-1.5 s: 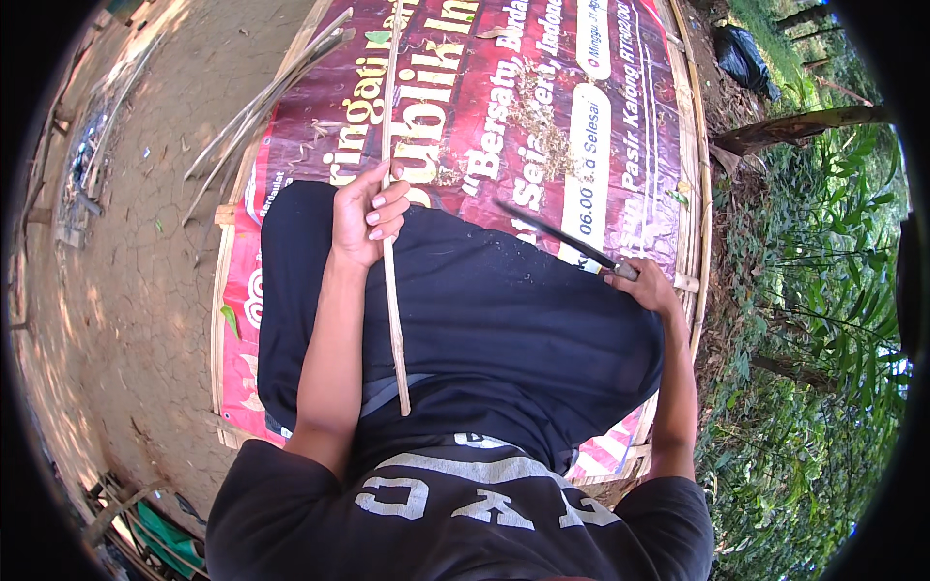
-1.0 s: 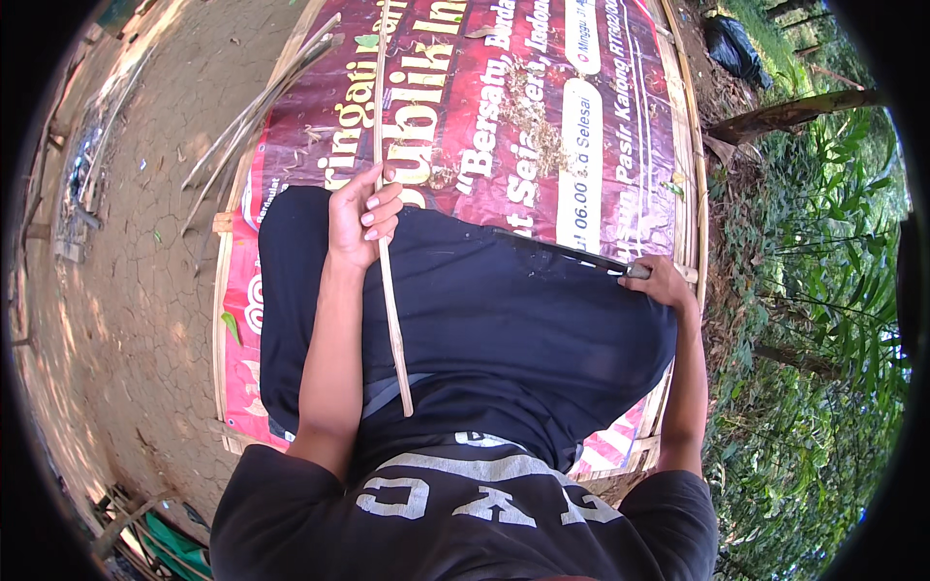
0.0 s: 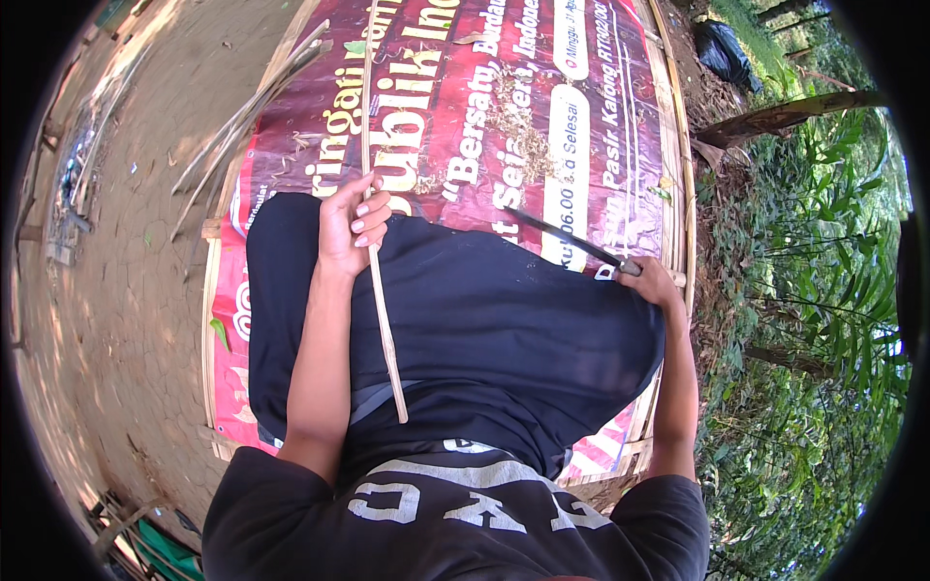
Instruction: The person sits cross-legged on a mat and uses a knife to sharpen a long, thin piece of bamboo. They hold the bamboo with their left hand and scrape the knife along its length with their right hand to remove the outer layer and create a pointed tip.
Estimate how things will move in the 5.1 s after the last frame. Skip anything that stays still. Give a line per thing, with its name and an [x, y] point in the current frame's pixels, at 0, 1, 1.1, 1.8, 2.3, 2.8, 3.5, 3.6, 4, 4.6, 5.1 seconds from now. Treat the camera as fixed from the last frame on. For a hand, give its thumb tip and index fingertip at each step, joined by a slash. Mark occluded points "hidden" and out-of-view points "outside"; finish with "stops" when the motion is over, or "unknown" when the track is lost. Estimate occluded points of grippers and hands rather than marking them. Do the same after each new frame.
long thin bamboo strip: [368, 192] [365, 187] [365, 187] [378, 190] [380, 180] stops
long dark-bladed knife: [574, 241] [511, 231] [531, 219] [510, 186] [424, 191] [499, 163] [501, 151] [515, 145] [393, 127] [482, 117] [487, 120]
right hand: [618, 277]/[631, 277] [565, 264]/[578, 265] [570, 258]/[581, 260] [539, 233]/[549, 236] [456, 231]/[471, 232] [497, 213]/[508, 221] [489, 189]/[503, 203] [491, 188]/[501, 202] [384, 147]/[394, 162] [461, 154]/[461, 175] [462, 158]/[458, 177]

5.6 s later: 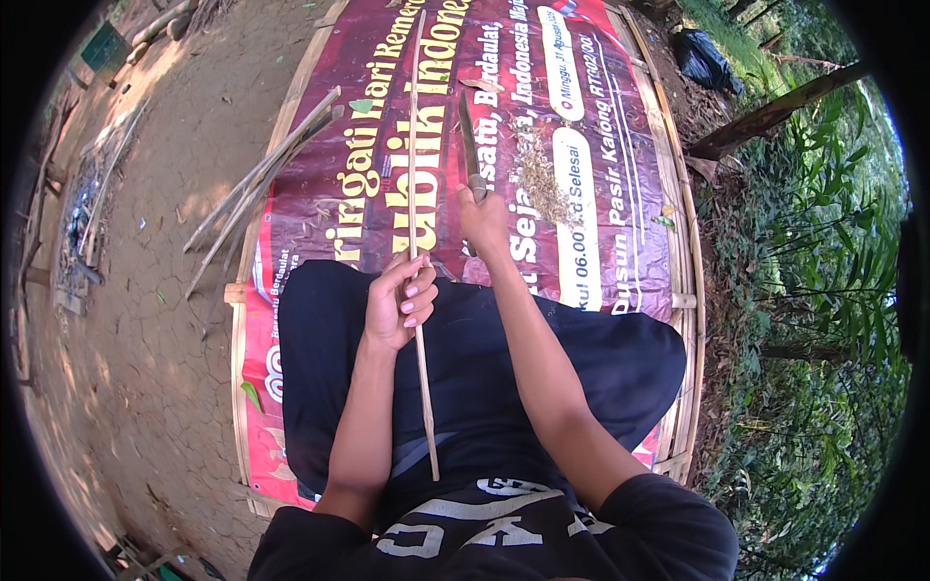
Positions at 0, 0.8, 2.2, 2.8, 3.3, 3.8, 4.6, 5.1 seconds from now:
long thin bamboo strip: [413, 245] [420, 249] [432, 246] [431, 253] [436, 252] [440, 251] [441, 252] [469, 241]
long dark-bladed knife: [471, 150] [523, 224] [547, 219] [585, 272] [591, 223] [590, 261] [594, 212] [540, 199]
left hand: [416, 258]/[422, 262] [424, 262]/[430, 267] [436, 263]/[440, 269] [435, 265]/[439, 269] unknown
right hand: [466, 191]/[469, 214] [538, 265]/[546, 279] [531, 241]/[524, 257] [617, 319]/[633, 314] [626, 256]/[637, 251] [619, 289]/[631, 283] [615, 262]/[622, 276] [549, 271]/[562, 275]

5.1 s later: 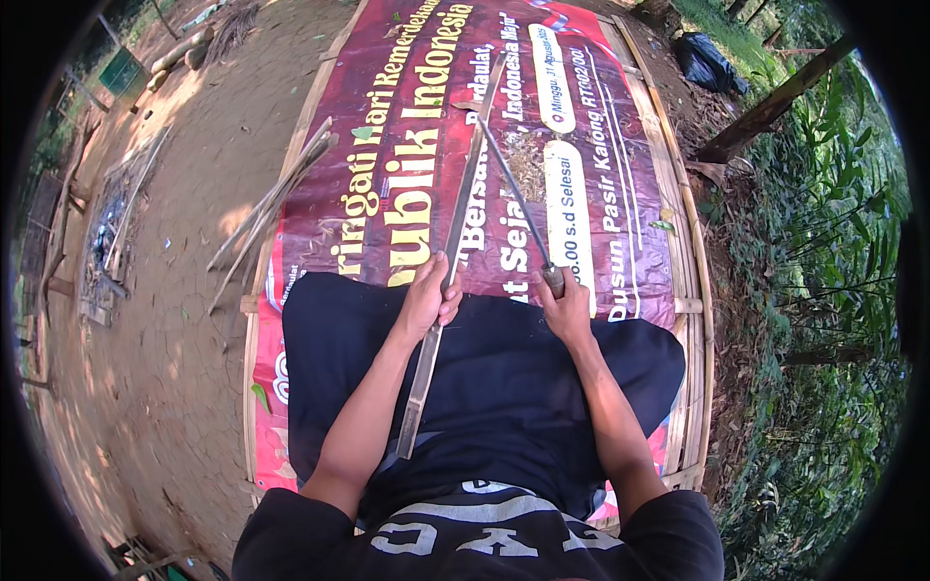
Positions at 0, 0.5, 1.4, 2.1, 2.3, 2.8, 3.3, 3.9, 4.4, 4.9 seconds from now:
long thin bamboo strip: [452, 250] [483, 255] [489, 261] [487, 277] [486, 268] [481, 259] [484, 263] [502, 262] stops
long dark-bladed knife: [523, 208] [446, 255] [442, 260] [535, 203] [441, 263] [460, 243] [521, 220] [483, 226] [487, 216] [494, 229]
left hand: [443, 253]/[461, 271] [467, 278]/[479, 298] [472, 285]/[479, 307] [472, 295]/[480, 319] [471, 284]/[481, 306] [466, 281]/[476, 302] [473, 284]/[481, 304] [493, 281]/[509, 276] [489, 286]/[504, 284] [492, 287]/[503, 282]
right hand: [536, 277]/[551, 281] [512, 298]/[529, 286] [509, 305]/[526, 294] [554, 258]/[570, 259] [506, 305]/[522, 290] [512, 298]/[531, 286] [539, 269]/[554, 268] [527, 286]/[544, 278] [531, 277]/[548, 274] [529, 287]/[544, 284]

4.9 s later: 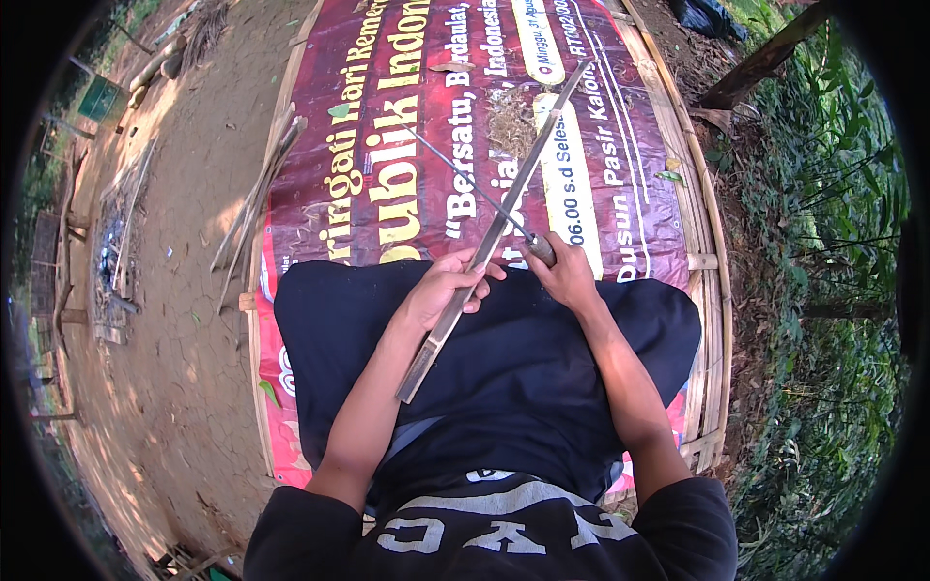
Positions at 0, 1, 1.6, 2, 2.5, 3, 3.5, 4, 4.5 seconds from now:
long thin bamboo strip: [498, 225] [505, 199] [516, 186] stops
long dark-bladed knife: [482, 193] [476, 198] [474, 188] [435, 239] [479, 203] [471, 194] [467, 203] [454, 220] [439, 246]
left hand: [484, 257]/[497, 250] [464, 256]/[482, 256] [471, 265]/[480, 256] [474, 266]/[483, 275] [468, 266]/[469, 272] [462, 272]/[461, 276] stops
right hand: [526, 253]/[542, 248] [521, 253]/[539, 250] [518, 250]/[536, 250] [496, 281]/[514, 270] [519, 253]/[536, 247] [515, 254]/[534, 249] [519, 259]/[536, 251] [519, 268]/[534, 255] [516, 277]/[532, 264]

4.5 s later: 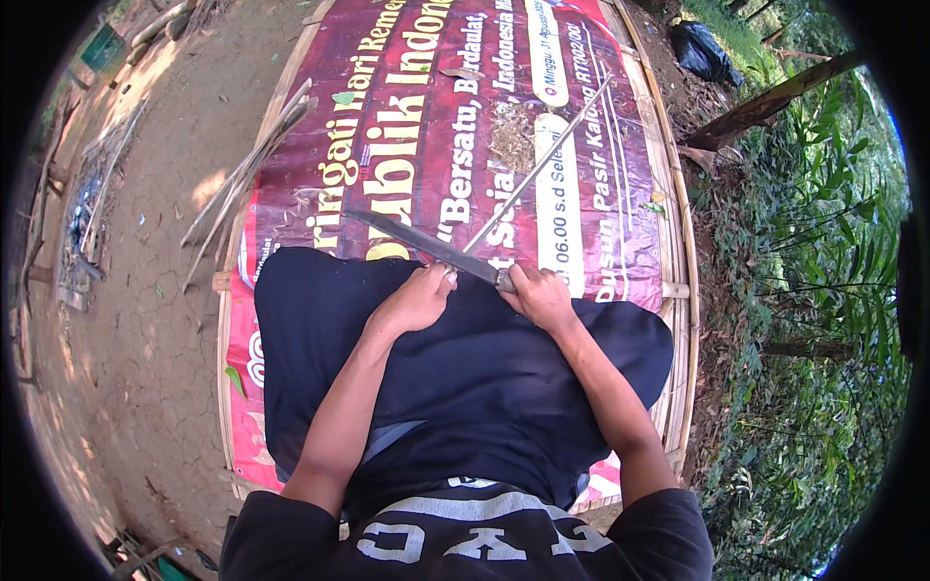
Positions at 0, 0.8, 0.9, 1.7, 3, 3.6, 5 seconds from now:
long dark-bladed knife: [430, 247] [494, 195] [497, 195] [444, 241] [492, 187] [508, 201] [431, 245]
right hand: [503, 287]/[520, 276] [521, 259]/[537, 250] [525, 255]/[541, 250] [504, 276]/[521, 266] [531, 248]/[546, 243] [531, 251]/[546, 246] [492, 290]/[508, 275]

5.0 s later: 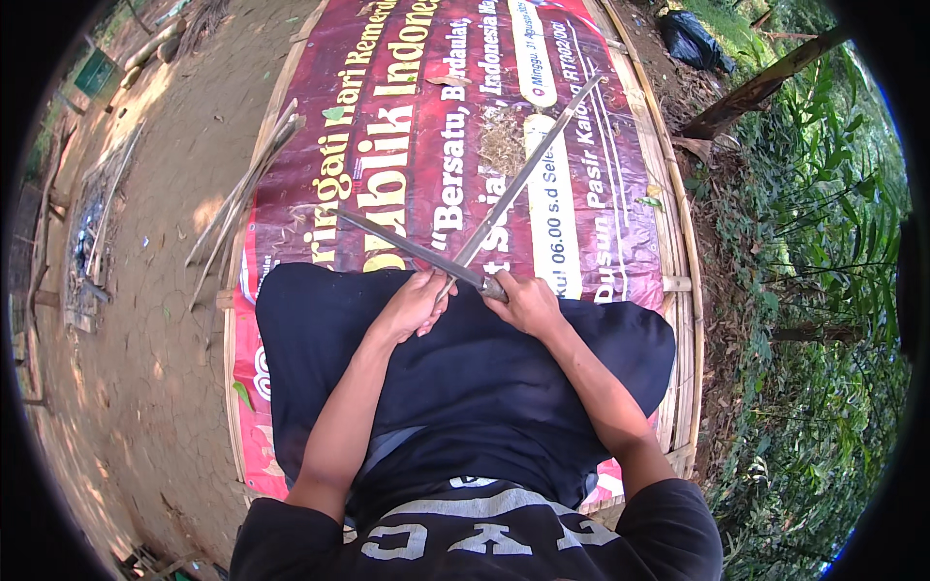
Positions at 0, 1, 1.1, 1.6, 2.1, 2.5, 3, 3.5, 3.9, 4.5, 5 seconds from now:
long dark-bladed knife: [424, 254] [454, 226] [456, 221] [438, 248] [455, 225] [558, 197] [452, 245] [557, 175] [491, 211] [492, 197] [498, 195]
left hand: [443, 267]/[451, 292] [453, 282]/[441, 291] [455, 278]/[442, 287] [455, 277]/[446, 286] [449, 285]/[439, 293] [450, 295]/[442, 305] [459, 282]/[466, 311] [448, 293]/[445, 320] [441, 303]/[433, 318] [439, 293]/[430, 306] [435, 287]/[426, 304]
right hand: [488, 295]/[503, 280] [512, 268]/[528, 255] [514, 264]/[530, 252] [501, 287]/[515, 273] [512, 269]/[527, 259] [559, 230]/[570, 233] [522, 282]/[535, 266] [562, 226]/[574, 225] [540, 249]/[554, 241] stops

